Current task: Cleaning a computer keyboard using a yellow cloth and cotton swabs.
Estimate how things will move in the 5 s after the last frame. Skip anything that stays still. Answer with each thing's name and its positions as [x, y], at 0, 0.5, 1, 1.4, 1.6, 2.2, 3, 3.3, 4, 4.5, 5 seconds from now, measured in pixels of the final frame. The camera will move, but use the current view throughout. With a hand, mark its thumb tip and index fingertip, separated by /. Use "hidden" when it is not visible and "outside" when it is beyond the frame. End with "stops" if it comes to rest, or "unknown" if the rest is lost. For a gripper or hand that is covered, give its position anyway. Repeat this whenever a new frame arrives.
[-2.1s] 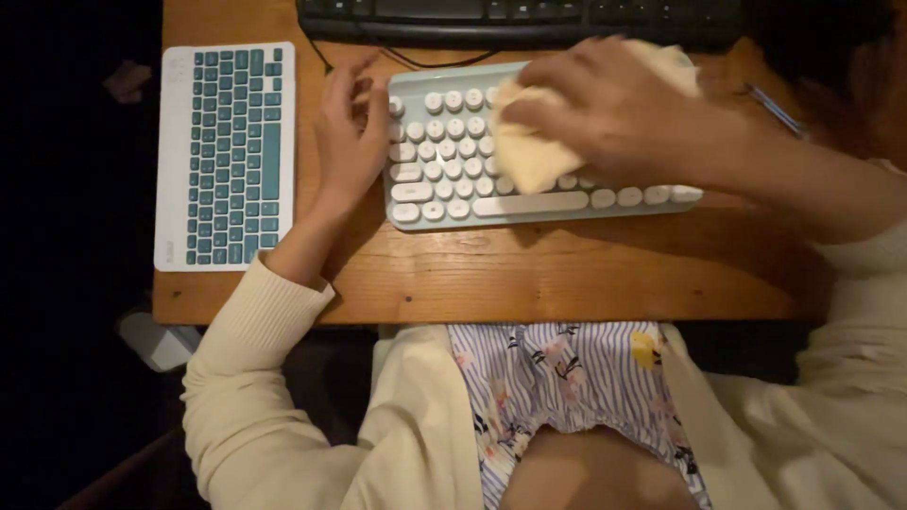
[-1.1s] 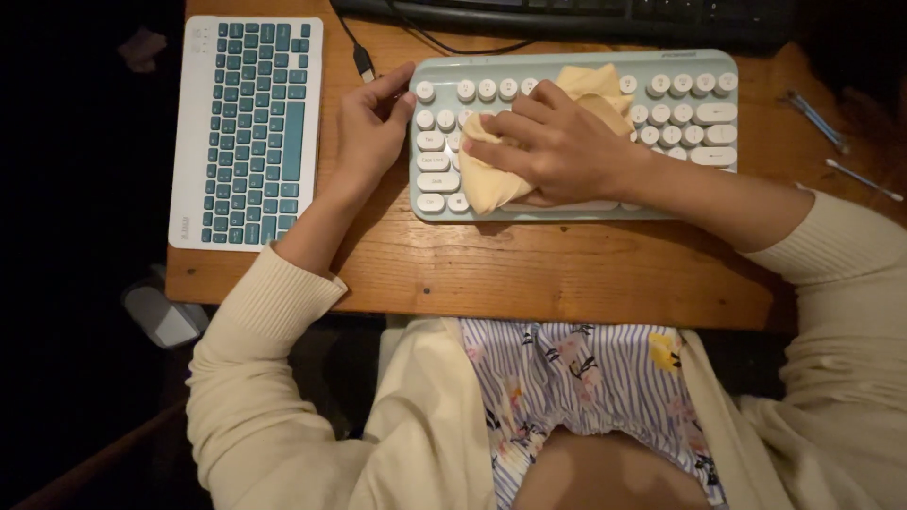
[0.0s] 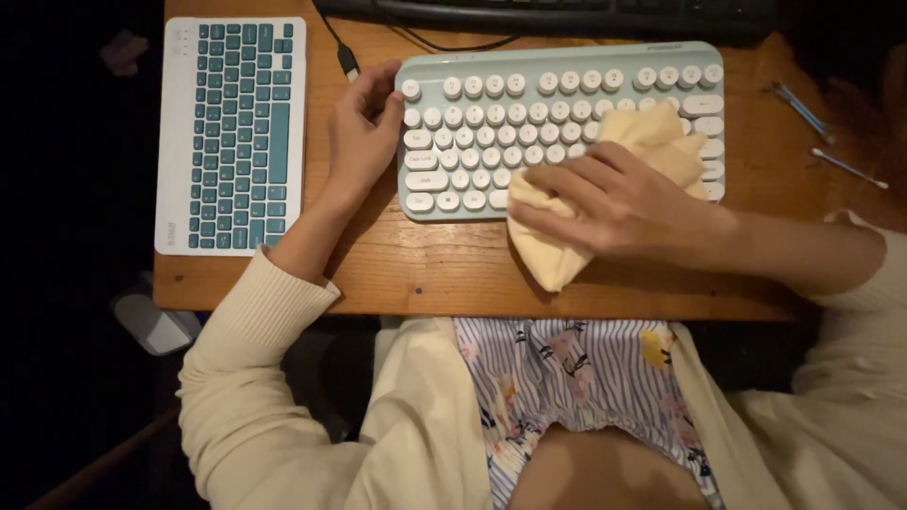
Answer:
yellow cloth: [607, 191] [576, 209] [597, 212] [623, 217] [645, 220] [692, 224] [710, 213] [714, 214] [736, 205] [742, 204] [767, 210]
right hand: [549, 217]/[515, 200] [528, 221]/[496, 199] [552, 221]/[521, 199] [575, 228]/[544, 202] [595, 232]/[565, 202] [640, 234]/[610, 205] [660, 216]/[628, 201] [658, 218]/[631, 202] [680, 205]/[653, 190] [687, 206]/[667, 199] [731, 202]/[718, 195]

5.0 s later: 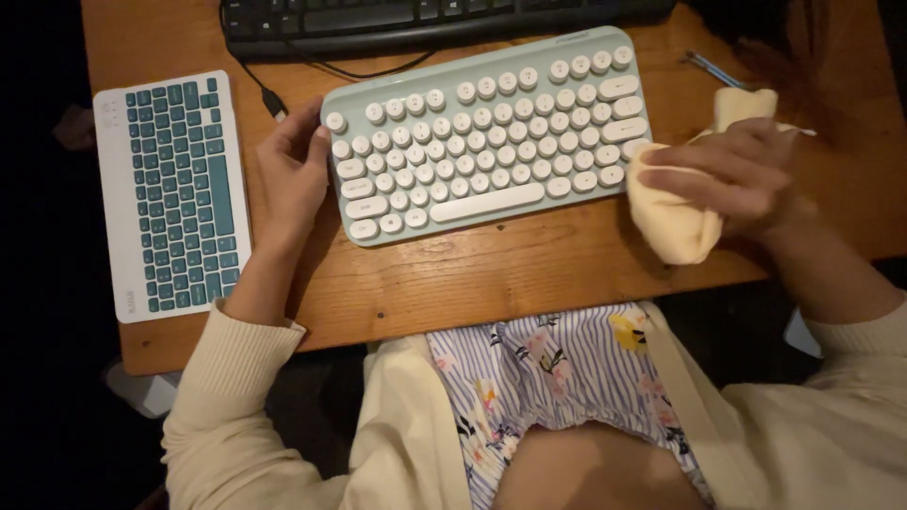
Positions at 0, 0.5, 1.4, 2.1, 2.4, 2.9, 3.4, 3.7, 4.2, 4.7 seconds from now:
yellow cloth: [694, 184] [683, 182] [691, 176] [693, 144] [695, 142] [678, 120] [697, 122] [728, 120] [672, 77] [680, 91]
right hand: [661, 181]/[647, 177] [639, 184]/[624, 184] [648, 176]/[641, 168] [656, 153]/[641, 122] [653, 167]/[644, 132] [654, 147]/[614, 132] [665, 151]/[634, 138] [690, 158]/[664, 128] [656, 111]/[616, 92] [654, 126]/[616, 101]

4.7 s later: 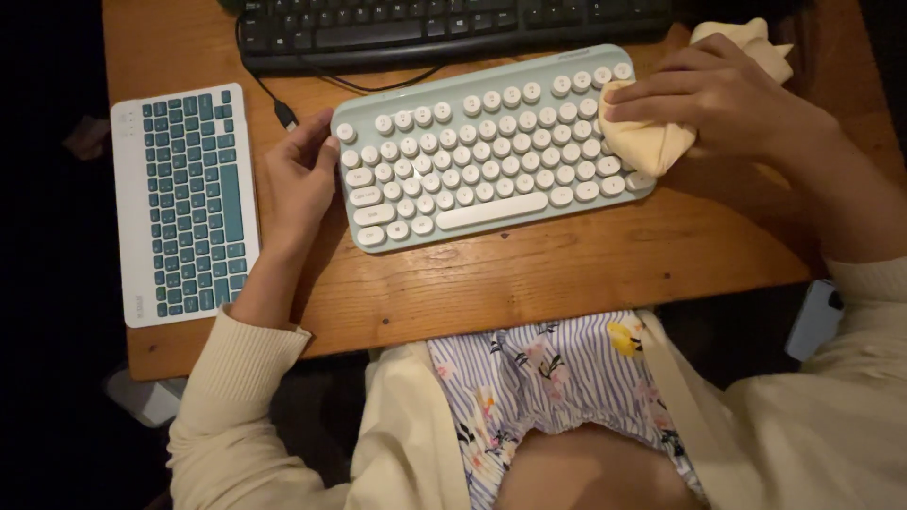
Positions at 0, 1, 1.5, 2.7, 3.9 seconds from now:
yellow cloth: [677, 105] [705, 68] [723, 99] [618, 236] [695, 238]
right hand: [653, 139]/[615, 115] [691, 103]/[647, 76] [696, 124]/[657, 109] [597, 253]/[571, 240] [659, 254]/[643, 226]

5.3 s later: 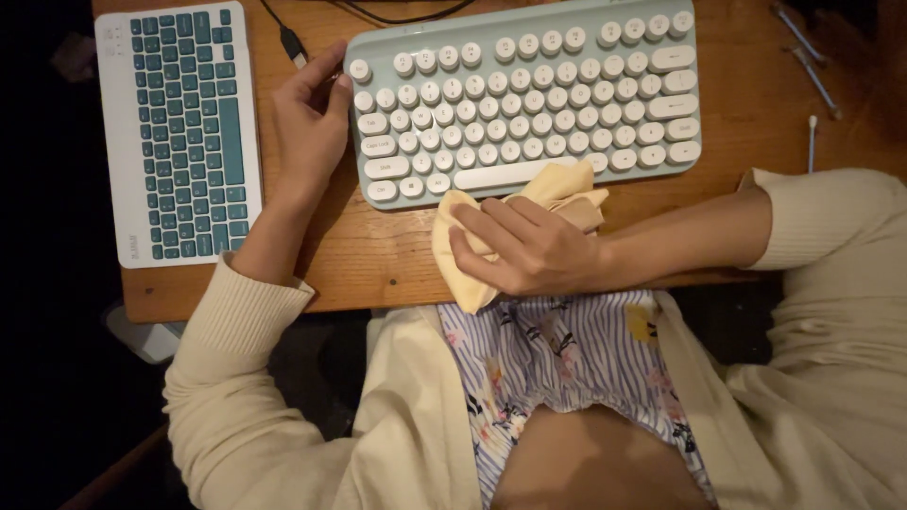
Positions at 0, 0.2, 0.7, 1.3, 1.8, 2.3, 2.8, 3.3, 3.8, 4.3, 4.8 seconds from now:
yellow cloth: [510, 229] [509, 230] [514, 235] [536, 235] [626, 236] [657, 177] [542, 161] outside [459, 38] [574, 97] [621, 89]
left hand: [348, 77]/[344, 44] [349, 78]/[345, 45] [350, 78]/[346, 46] [352, 80]/[348, 48] [354, 82]/[350, 47] [418, 124]/[388, 47] [550, 150]/[550, 82] outside outside [622, 124]/outside [617, 133]/[599, 10]
right hand: [479, 244]/[463, 225] [472, 243]/[461, 223] [480, 246]/[467, 223] [507, 246]/[490, 224] [595, 235]/[577, 215] [629, 198]/[613, 134] [645, 33]/outside [622, 134]/[637, 34] [647, 109]/[661, 42] [633, 95]/[634, 89] [697, 40]/[651, 26]

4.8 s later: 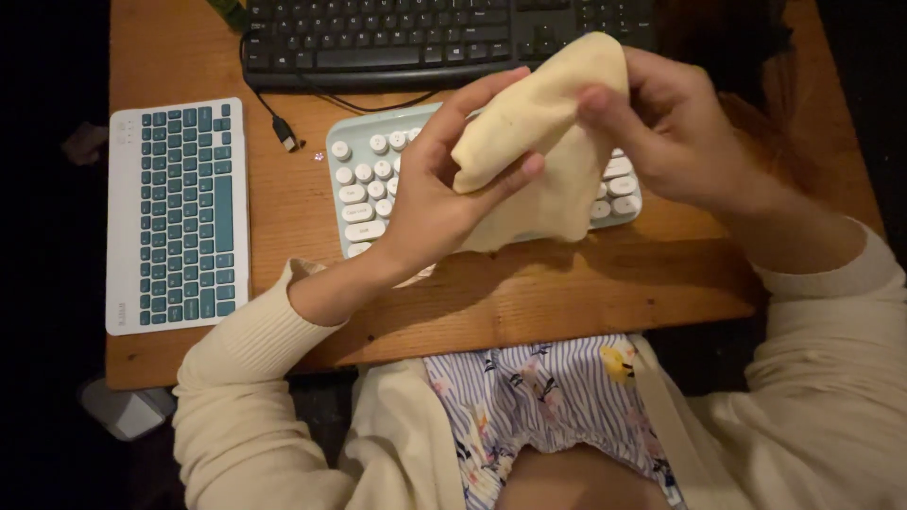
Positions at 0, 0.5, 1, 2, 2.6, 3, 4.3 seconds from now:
yellow cloth: [541, 142] [555, 159] [533, 221] [423, 187] [428, 185] [406, 196] [424, 217]
left hand: [540, 173]/[517, 88] [541, 202]/[530, 140] [555, 264]/[563, 158] [470, 187]/[491, 165] [484, 206]/[488, 198] [463, 216]/[477, 192] [488, 231]/[494, 218]
right hand: [588, 107]/[561, 99] [601, 123]/[600, 103] [547, 142]/[576, 73] [549, 214]/[527, 137] stops

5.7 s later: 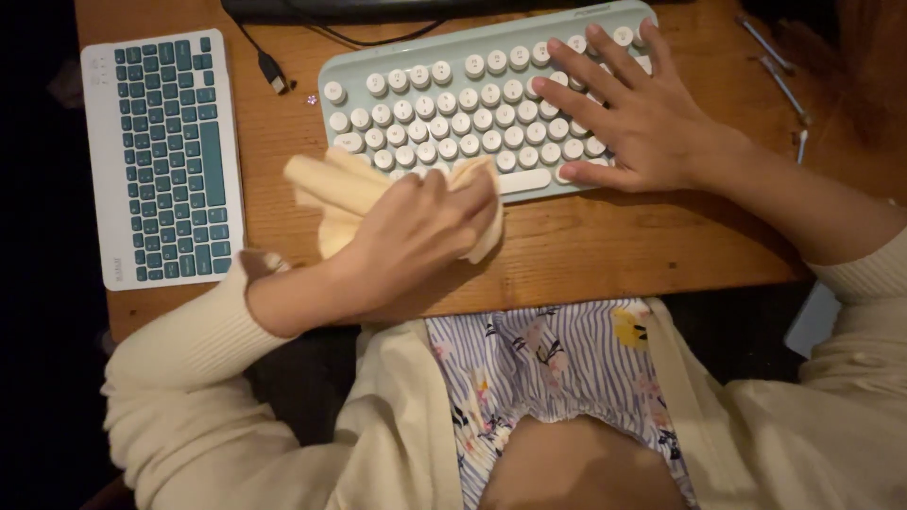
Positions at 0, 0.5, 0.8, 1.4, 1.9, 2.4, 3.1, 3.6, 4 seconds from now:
yellow cloth: [394, 205] [337, 219] [306, 228] [263, 244] [291, 181] [247, 197] [254, 130] [199, 169] [238, 81]
left hand: [454, 220]/[471, 183] [385, 247]/[405, 199] [352, 248]/[384, 203] [302, 252]/[335, 215] [344, 193]/[378, 152] [308, 203]/[341, 174] [315, 124]/[340, 112] [258, 163]/[274, 141] [284, 75]/[316, 57]

